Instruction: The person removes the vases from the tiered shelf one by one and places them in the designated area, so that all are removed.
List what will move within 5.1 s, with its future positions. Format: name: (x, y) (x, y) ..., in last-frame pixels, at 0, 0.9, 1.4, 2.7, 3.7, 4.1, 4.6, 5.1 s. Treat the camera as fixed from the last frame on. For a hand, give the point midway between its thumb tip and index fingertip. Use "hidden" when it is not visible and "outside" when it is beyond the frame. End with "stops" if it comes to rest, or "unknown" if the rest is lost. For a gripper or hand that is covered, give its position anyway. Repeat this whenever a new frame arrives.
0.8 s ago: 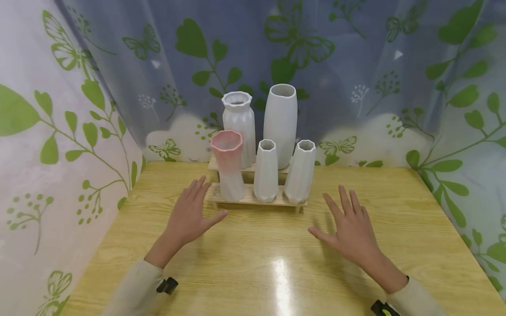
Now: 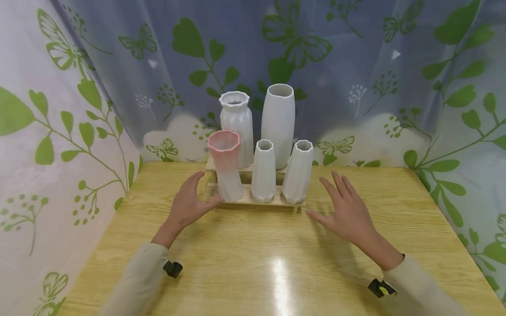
slim white faceted vase: (298, 172) (298, 172) (298, 172) (299, 173) (321, 172) (340, 172) (360, 174) (377, 170)
right hand: (312, 193) (309, 169) (303, 160) (296, 160) (320, 161) (339, 162) (360, 162) (376, 158)

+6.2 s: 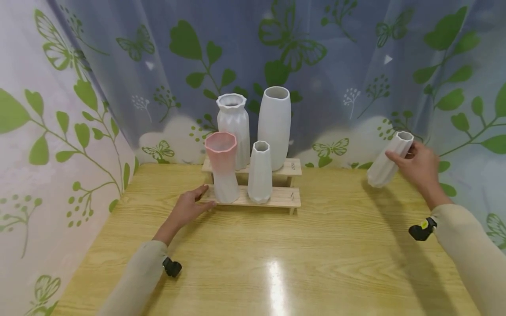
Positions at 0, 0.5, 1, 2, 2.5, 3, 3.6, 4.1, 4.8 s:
right hand: (386, 149) (388, 148) (390, 147) (400, 148) (392, 149) (358, 150) (320, 155) (290, 162) (267, 168)

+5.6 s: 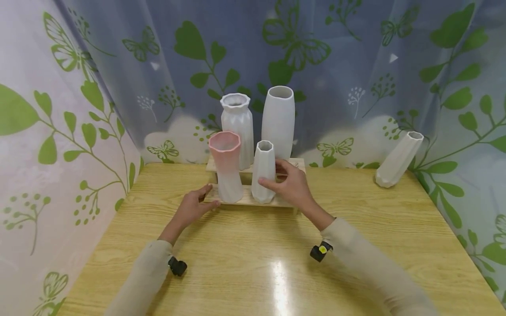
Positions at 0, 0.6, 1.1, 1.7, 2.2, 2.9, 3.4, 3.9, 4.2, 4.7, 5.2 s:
slim white faceted vase: (264, 172) (264, 172) (267, 174) (283, 173) (309, 167) (343, 157) (357, 151) (360, 152) (363, 153) (365, 156) (364, 157)
right hand: (263, 170) (262, 169) (265, 172) (281, 172) (306, 165) (338, 155) (352, 148) (355, 149) (358, 150) stops

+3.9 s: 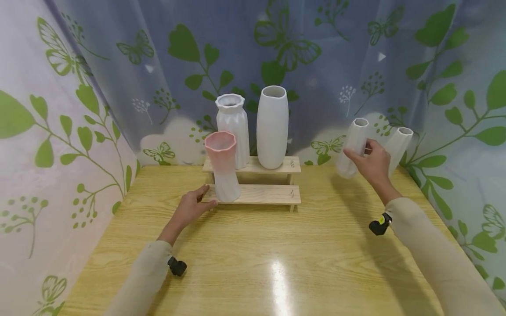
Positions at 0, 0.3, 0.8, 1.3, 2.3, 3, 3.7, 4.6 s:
right hand: (348, 145) (351, 147) (353, 149) (352, 150) (355, 153) (361, 156) (336, 156) (298, 160)

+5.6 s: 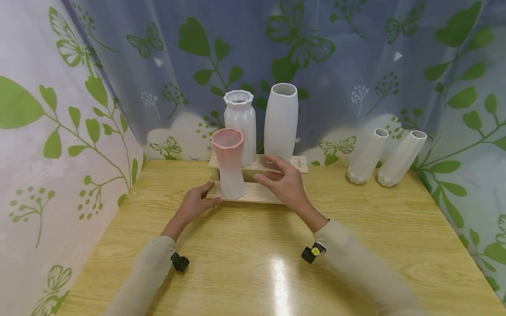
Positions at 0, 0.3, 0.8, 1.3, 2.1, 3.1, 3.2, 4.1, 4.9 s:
pink and white flared vase: (230, 163) (230, 163) (230, 163) (230, 164) (230, 164) (233, 165) (235, 165) (256, 166) (282, 169)
right hand: (259, 166) (250, 166) (239, 165) (233, 165) (230, 166) (233, 168) (234, 168) (254, 169) (278, 172)

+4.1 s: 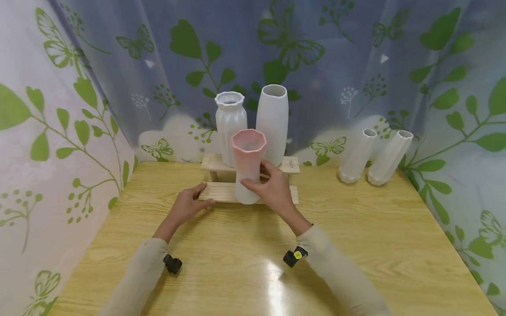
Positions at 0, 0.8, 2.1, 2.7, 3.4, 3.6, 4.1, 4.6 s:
pink and white flared vase: (248, 167) (273, 169) (309, 170) (320, 168) (328, 159) (329, 157) (327, 151) (327, 152)
right hand: (246, 169) (270, 172) (303, 174) (313, 171) (320, 162) (322, 159) (319, 153) (320, 154)

